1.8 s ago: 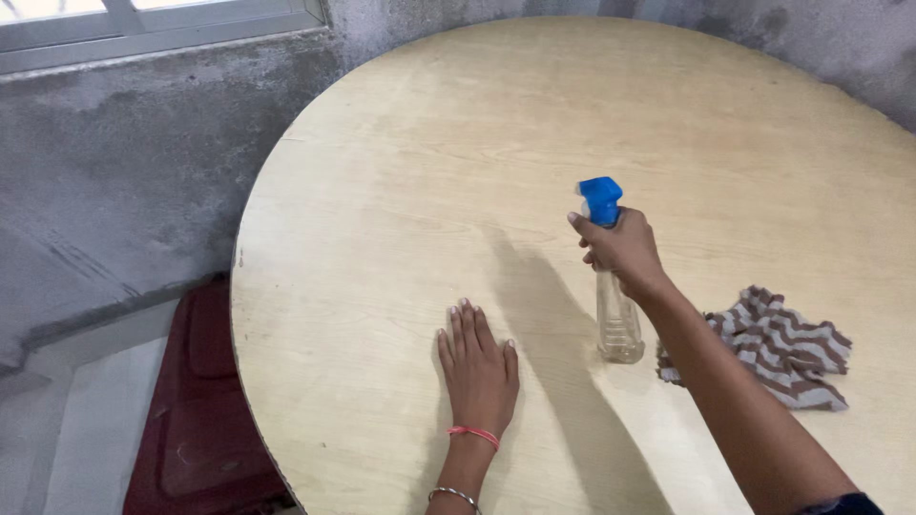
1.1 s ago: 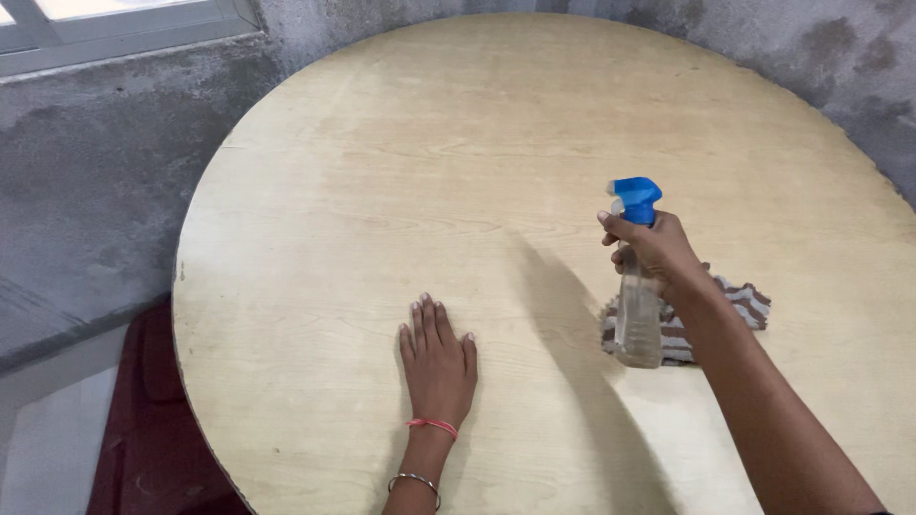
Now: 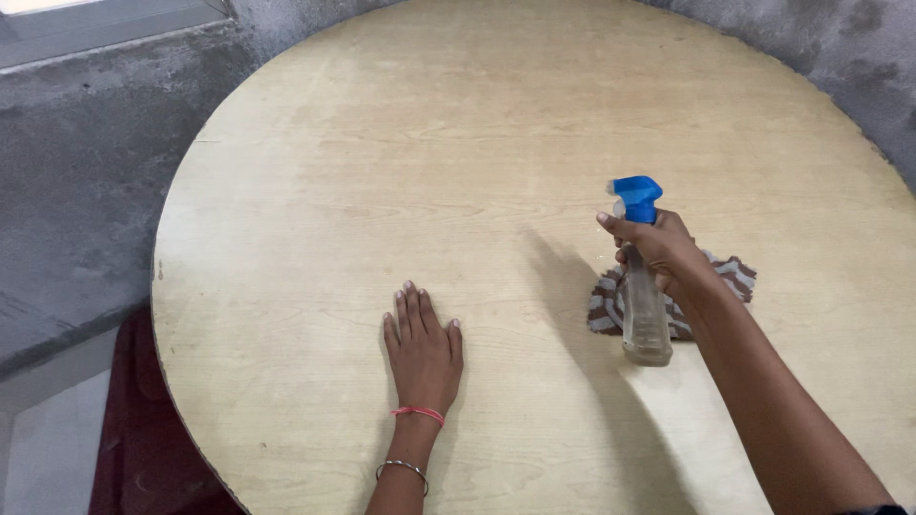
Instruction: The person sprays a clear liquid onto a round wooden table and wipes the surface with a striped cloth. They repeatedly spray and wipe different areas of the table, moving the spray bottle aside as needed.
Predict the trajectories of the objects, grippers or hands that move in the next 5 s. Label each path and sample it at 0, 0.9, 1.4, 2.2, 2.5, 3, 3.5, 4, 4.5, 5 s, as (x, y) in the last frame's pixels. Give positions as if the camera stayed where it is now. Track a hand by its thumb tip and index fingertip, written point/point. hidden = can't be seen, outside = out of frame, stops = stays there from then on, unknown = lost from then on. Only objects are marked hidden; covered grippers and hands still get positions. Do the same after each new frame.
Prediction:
clear spray bottle with blue head: (643, 279) (657, 291) (606, 291) (701, 238) (809, 224) (840, 241) (838, 250) stops
brown and grey striped cloth: (670, 305) (670, 305) (670, 305) (670, 305) (670, 305) (670, 305) (670, 305) (625, 289) (537, 247) (486, 366)
left hand: (453, 321)/(420, 291) (454, 320)/(420, 291) (455, 320)/(422, 291) (583, 319)/(551, 271) (643, 330)/(614, 279) (640, 339)/(639, 317) (626, 332)/(624, 310) (549, 338)/(536, 294) (438, 312)/(414, 280) (418, 309)/(405, 275)
right hand: (599, 221)/(616, 229) (601, 234)/(613, 245) (628, 214)/(557, 242) (696, 221)/(731, 185) (814, 187)/(875, 174) (858, 216)/(900, 190) (856, 247)/(915, 256) (581, 286)/(653, 266) (498, 261)/(525, 221) (466, 399)/(460, 343)

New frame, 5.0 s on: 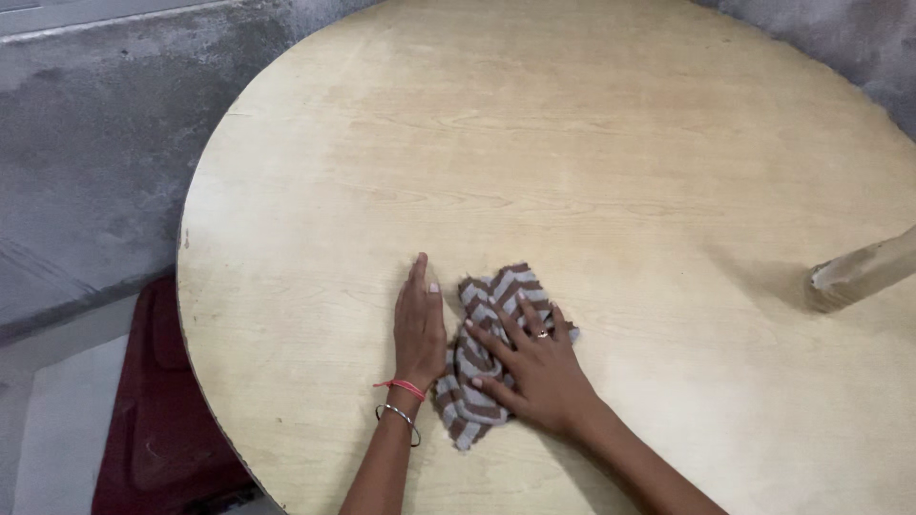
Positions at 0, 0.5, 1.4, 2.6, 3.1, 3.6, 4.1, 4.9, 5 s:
brown and grey striped cloth: (498, 348) (507, 333) (581, 267) (597, 262) (439, 257) (403, 372) (363, 291) (475, 247) (455, 247)
left hand: (433, 289)/(422, 256) (441, 290)/(435, 259) (459, 299)/(436, 263) (445, 296)/(421, 264) (416, 285)/(400, 258) (351, 301)/(314, 273) (330, 325)/(290, 289) stops
right hand: (476, 380)/(473, 326) (460, 338)/(476, 283) (566, 265)/(564, 230) (577, 261)/(578, 228) (417, 279)/(404, 239) (380, 400)/(353, 363) (345, 299)/(322, 271) (453, 248)/(450, 214) (436, 249)/(430, 216)

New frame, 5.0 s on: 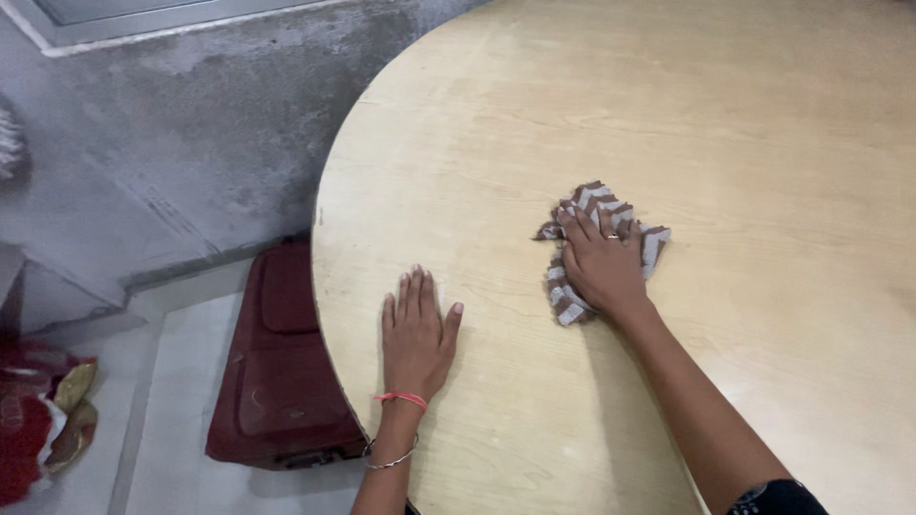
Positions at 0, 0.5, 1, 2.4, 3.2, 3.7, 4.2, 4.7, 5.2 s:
brown and grey striped cloth: (601, 249) (481, 311) (424, 275) (410, 305) (438, 318) (432, 383) (374, 296) (445, 363) (597, 267)
left hand: (458, 306)/(423, 270) (431, 297)/(406, 268) (383, 290)/(369, 262) (372, 315)/(364, 283) (331, 324)/(343, 284) (293, 351)/(327, 284) (289, 355)/(307, 288) (396, 327)/(369, 291) (432, 336)/(395, 301)
right hand: (567, 247)/(565, 211) (452, 322)/(441, 287) (393, 287)/(377, 256) (377, 318)/(366, 285) (404, 331)/(384, 295) (393, 406)/(385, 373) (346, 311)/(328, 290) (416, 372)/(399, 343) (564, 269)/(556, 239)

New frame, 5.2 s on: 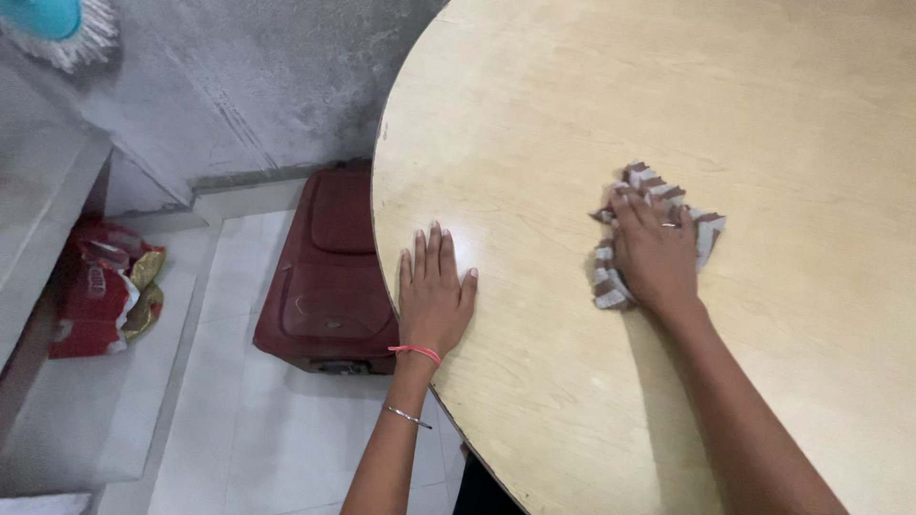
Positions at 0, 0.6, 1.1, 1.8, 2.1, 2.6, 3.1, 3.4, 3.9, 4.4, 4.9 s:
brown and grey striped cloth: (653, 233) (505, 414) (730, 272) (596, 350) (553, 339) (676, 231) (708, 299) (587, 368) (746, 326) (710, 367) (653, 400)
left hand: (471, 273)/(441, 232) (455, 258)/(431, 226) (573, 300)/(549, 245) (569, 297)/(545, 238) (532, 292)/(516, 231) (560, 302)/(530, 251) (559, 298)/(532, 250) (553, 286)/(536, 240) (576, 306)/(553, 248) (655, 294)/(639, 244) (653, 295)/(632, 246)
right hand: (617, 229)/(615, 198) (477, 420)/(453, 378) (697, 260)/(699, 224) (557, 359)/(552, 315) (519, 344)/(509, 316) (646, 220)/(647, 188) (668, 289)/(672, 250) (556, 374)/(549, 331) (717, 308)/(718, 267) (665, 351)/(680, 307) (621, 384)/(619, 338)

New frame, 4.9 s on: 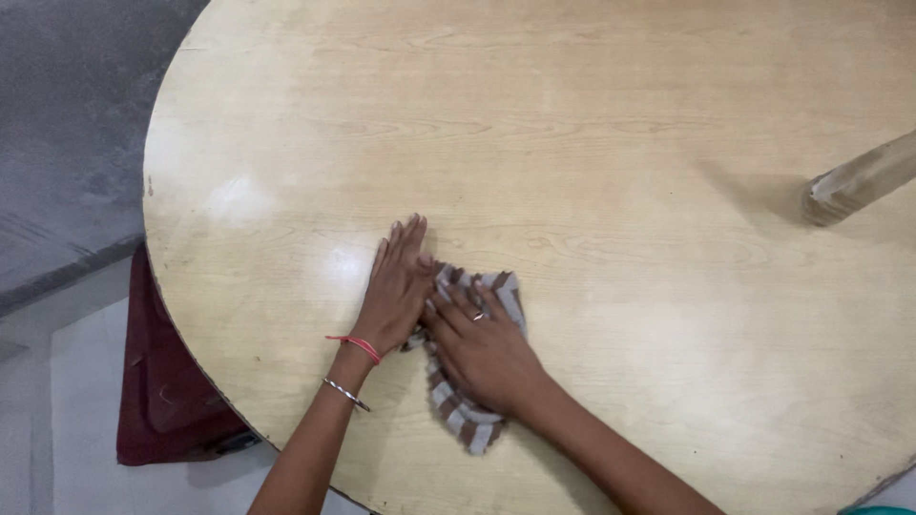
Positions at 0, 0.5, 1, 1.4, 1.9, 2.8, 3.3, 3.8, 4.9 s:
brown and grey striped cloth: (471, 348) (610, 281) (574, 285) (534, 369) (716, 293) (589, 376) (650, 369) (646, 299) (608, 228)
left hand: (431, 257)/(418, 219) (461, 274)/(430, 222) (471, 264)/(454, 219) (467, 261)/(458, 218) (465, 255)/(455, 217) (506, 282)/(472, 218) (565, 311)/(565, 255) (549, 306)/(561, 257) (563, 236)/(538, 182)
right hand: (439, 346)/(427, 305) (578, 267)/(587, 226) (535, 281)/(544, 236) (506, 375)/(492, 326) (674, 277)/(697, 240) (556, 375)/(549, 323) (609, 364)/(615, 315) (618, 289)/(620, 247) (574, 217)/(585, 177)

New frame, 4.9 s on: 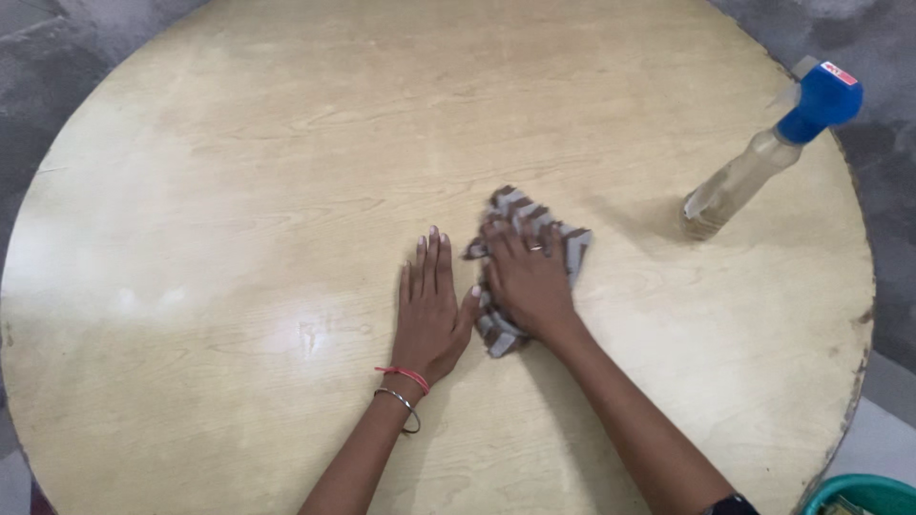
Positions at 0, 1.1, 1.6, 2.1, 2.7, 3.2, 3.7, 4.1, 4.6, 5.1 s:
clear spray bottle with blue head: (761, 160) (761, 160) (761, 160) (747, 143) (795, 215) (827, 258) (791, 244) (789, 247) (793, 249) (769, 257)
brown and grey striped cloth: (524, 265) (618, 273) (494, 304) (504, 302) (597, 277) (603, 274) stops
left hand: (476, 288)/(441, 237) (476, 284)/(452, 241) (480, 288)/(446, 236) (492, 304)/(466, 247) (587, 271)/(590, 227) (594, 268)/(591, 229) stops
right hand: (487, 262)/(489, 220) (575, 267)/(585, 227) (497, 281)/(507, 230) (723, 103)/(816, 82) (757, 150)/(762, 138) (750, 171)/(780, 182) (736, 182)/(760, 179) (727, 182)/(758, 175) (755, 157)/(771, 160) (714, 175)/(745, 186)

